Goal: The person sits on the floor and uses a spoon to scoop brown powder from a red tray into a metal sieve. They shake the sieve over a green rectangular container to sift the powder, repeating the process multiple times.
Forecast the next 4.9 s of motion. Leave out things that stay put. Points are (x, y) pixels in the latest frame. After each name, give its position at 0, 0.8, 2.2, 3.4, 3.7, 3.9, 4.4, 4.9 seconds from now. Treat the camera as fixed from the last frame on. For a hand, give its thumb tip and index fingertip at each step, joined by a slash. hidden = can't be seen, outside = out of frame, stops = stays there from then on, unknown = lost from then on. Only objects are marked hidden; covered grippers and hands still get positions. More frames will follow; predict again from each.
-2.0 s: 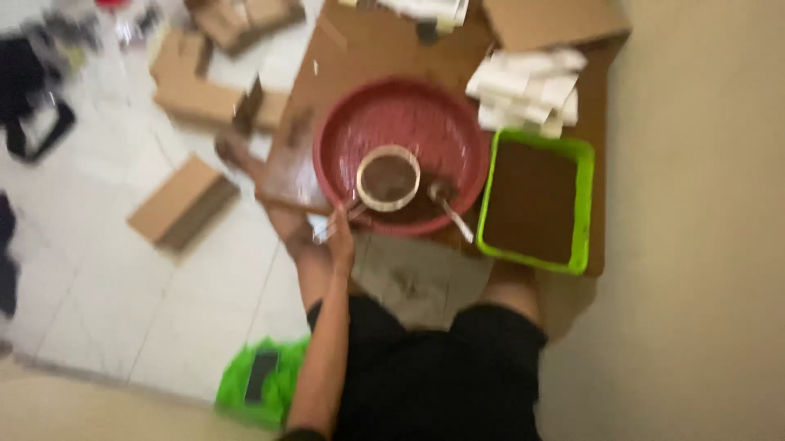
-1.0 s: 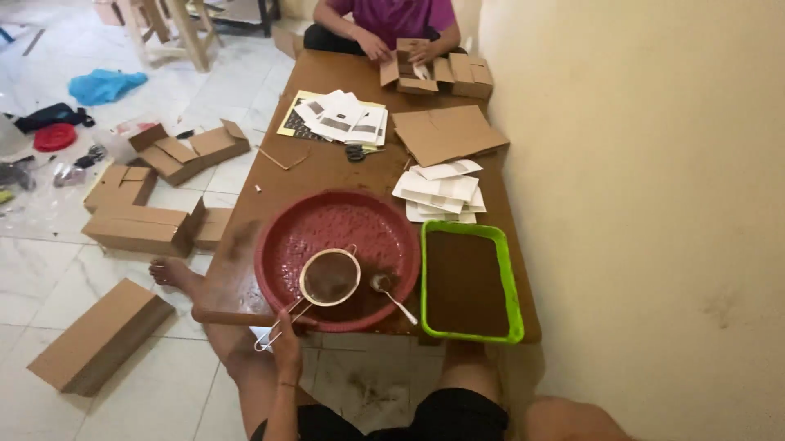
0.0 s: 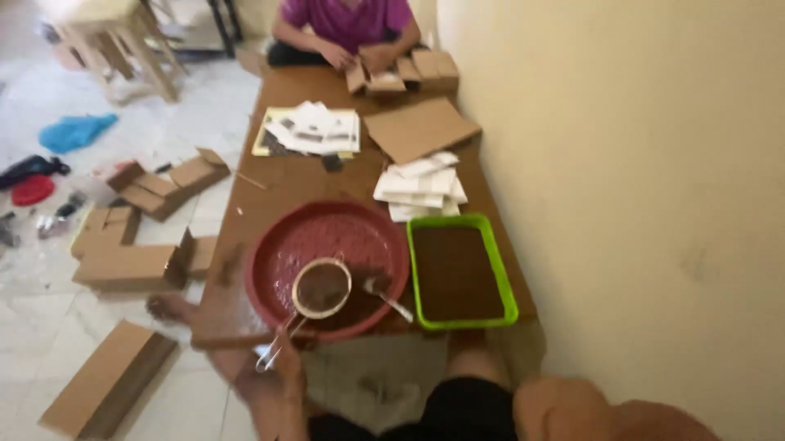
round metal sieve with wire handle: (321, 288) (343, 276) (346, 274) (340, 275) (341, 274) (345, 277) stops
metal spoon: (388, 300) (388, 300) (415, 313) (408, 318) (413, 310) (409, 297) (369, 278) (389, 273)
left hand: (300, 285)/(314, 277) (299, 307)/(324, 316) (292, 264)/(311, 271) (295, 274)/(312, 272) (293, 276)/(312, 276) (291, 276)/(312, 279) (291, 278)/(313, 281) (288, 275)/(312, 287)
right hand: (547, 418)/(553, 422) outside/(416, 397) (420, 337)/(437, 320) (421, 334)/(417, 331) (431, 328)/(426, 323) (426, 316)/(422, 312) (393, 302)/(383, 288) (412, 301)/(403, 289)

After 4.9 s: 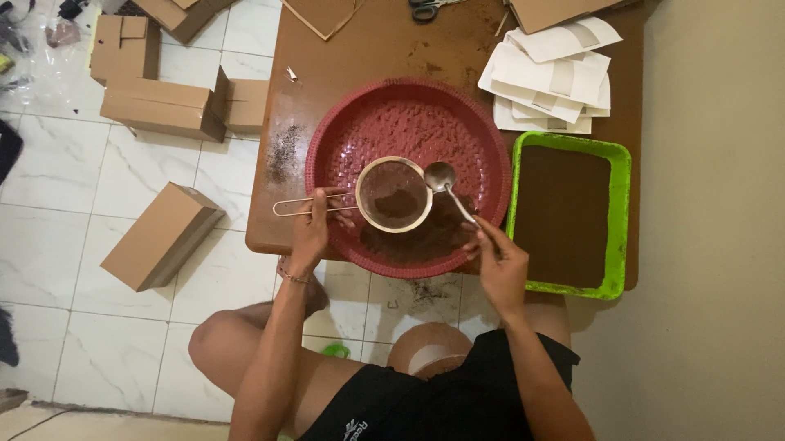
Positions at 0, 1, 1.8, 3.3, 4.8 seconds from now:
round metal sieve with wire handle: (394, 195) (384, 183) (398, 168) (444, 171) (459, 181)
metal spoon: (455, 198) (465, 243) (465, 263) stops
left hand: (315, 188)/(346, 198) (296, 188)/(326, 188) (335, 193)/(352, 185) (433, 231)/(427, 214) (382, 217)/(403, 231)
right hand: (479, 232)/(469, 215) (456, 263)/(475, 230) (481, 290)/(485, 264) (396, 289)/(398, 279) (563, 217)/(523, 201)

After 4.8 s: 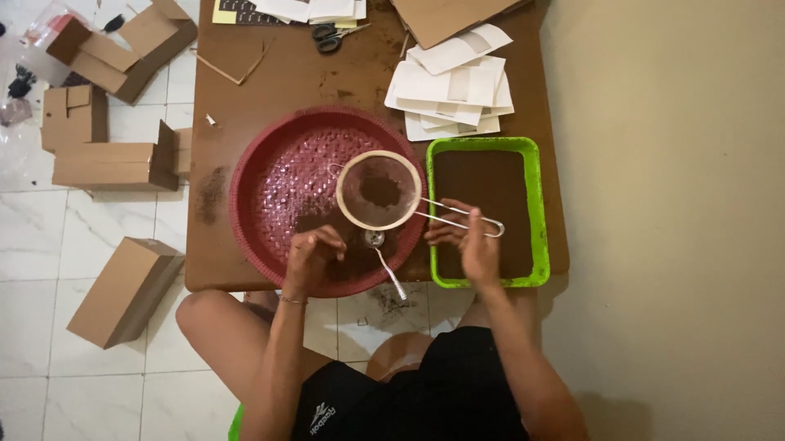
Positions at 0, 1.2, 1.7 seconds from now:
round metal sieve with wire handle: (379, 190) (479, 190) (480, 194)
left hand: (313, 235)/(340, 245) (422, 194)/(420, 155) (431, 180)/(414, 157)
right hand: (479, 208)/(445, 199) (591, 210)/(554, 203) (590, 211)/(553, 204)

